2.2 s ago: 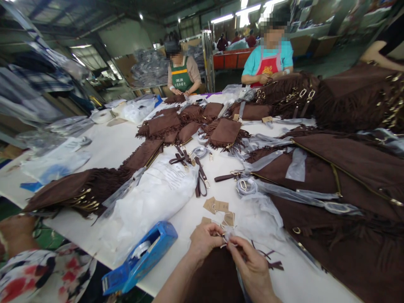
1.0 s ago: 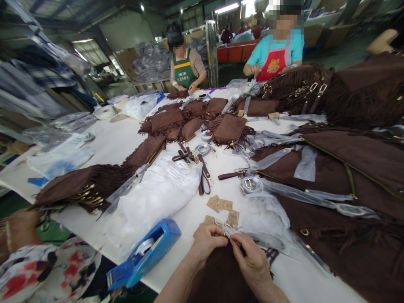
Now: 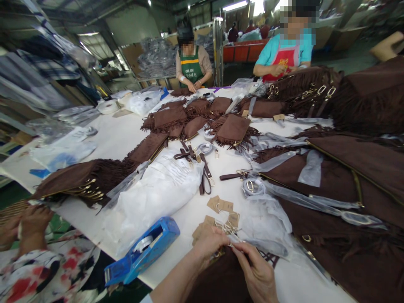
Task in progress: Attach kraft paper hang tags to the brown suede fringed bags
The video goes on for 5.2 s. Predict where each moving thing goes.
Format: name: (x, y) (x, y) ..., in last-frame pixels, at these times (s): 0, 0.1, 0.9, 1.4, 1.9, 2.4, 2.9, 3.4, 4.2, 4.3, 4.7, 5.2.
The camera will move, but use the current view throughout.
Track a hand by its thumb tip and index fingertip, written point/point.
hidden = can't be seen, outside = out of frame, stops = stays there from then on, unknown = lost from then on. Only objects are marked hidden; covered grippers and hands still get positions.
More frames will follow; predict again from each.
brown suede fringed bag: (223, 279) (224, 279) (228, 282) (228, 280) (230, 279) (231, 284) stops
kraft paper hang tag: (234, 220) (234, 220) (234, 220) (230, 222) (228, 223) (236, 228) (244, 234) (254, 241) (251, 238) stops
right hand: (236, 252)/(233, 248) (237, 252)/(233, 248) (240, 243)/(236, 241) (231, 220)/(227, 221) (228, 216)/(232, 222) (251, 223)/(253, 222) (238, 244)/(228, 240) (256, 258)/(253, 261) (242, 248)/(240, 254) (242, 247)/(239, 254) (242, 250)/(240, 258) (245, 246)/(242, 247)

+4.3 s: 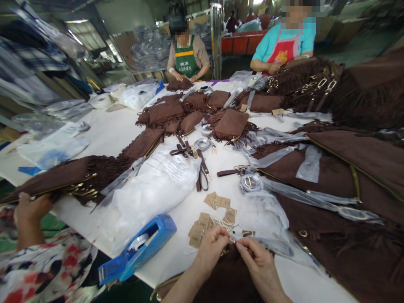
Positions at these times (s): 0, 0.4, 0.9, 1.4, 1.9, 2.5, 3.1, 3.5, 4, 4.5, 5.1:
left hand: (228, 242)/(231, 240) (228, 249)/(236, 248) (226, 239)/(230, 240) (225, 234)/(224, 233) (234, 235)/(233, 238) (234, 236)/(239, 237) (225, 235)/(228, 234) (223, 236)/(223, 237) (231, 250)/(231, 240) (239, 252)/(237, 247) (231, 236)/(228, 237)
right hand: (239, 244)/(236, 251) (239, 247)/(237, 254) (241, 243)/(239, 243) (232, 235)/(236, 243) (236, 232)/(241, 242) (236, 230)/(243, 242) (249, 242)/(233, 234) (251, 231)/(243, 235) (254, 233)/(244, 236) (252, 234)/(245, 238) (250, 243)/(240, 245)

